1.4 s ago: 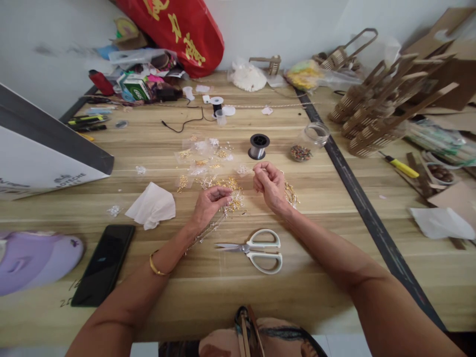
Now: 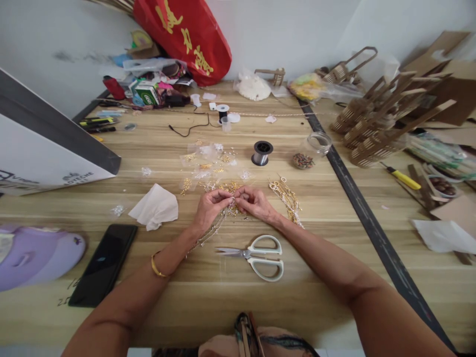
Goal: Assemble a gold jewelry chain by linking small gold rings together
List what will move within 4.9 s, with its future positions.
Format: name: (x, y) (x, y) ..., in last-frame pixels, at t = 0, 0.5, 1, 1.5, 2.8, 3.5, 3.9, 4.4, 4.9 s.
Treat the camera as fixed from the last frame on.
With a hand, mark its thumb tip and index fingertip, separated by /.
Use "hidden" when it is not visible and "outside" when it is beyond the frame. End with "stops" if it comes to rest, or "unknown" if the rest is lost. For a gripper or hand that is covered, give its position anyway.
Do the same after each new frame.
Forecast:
right hand: (236, 201)/(235, 200) (236, 200)/(236, 200) (236, 199)/(237, 200) (235, 200)/(236, 200) (234, 203)/(236, 202) (235, 202)/(236, 202) (240, 194)/(237, 190) (238, 197)/(236, 198) (237, 197)/(236, 199)

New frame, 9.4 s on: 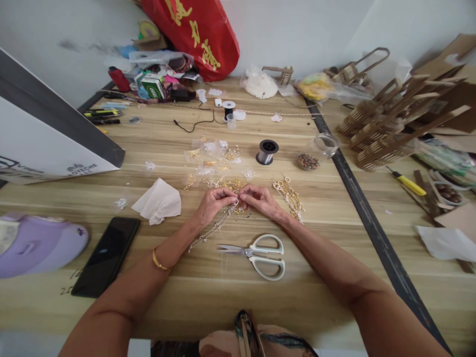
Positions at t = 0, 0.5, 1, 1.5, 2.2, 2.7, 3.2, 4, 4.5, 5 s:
left hand: (239, 200)/(237, 199) (235, 198)/(234, 196) (234, 196)/(231, 195) (234, 195)/(231, 194) (232, 194)/(230, 192) (230, 193)/(228, 190) (234, 197)/(234, 197) (236, 200)/(235, 200) stops
right hand: (242, 196)/(240, 197) (258, 189)/(251, 186) (253, 191)/(252, 190) (253, 191)/(251, 192) (253, 190)/(251, 190) (252, 188)/(250, 188) (250, 189)/(250, 191) (267, 168)/(265, 171) (244, 200)/(229, 187) (243, 198)/(238, 201)

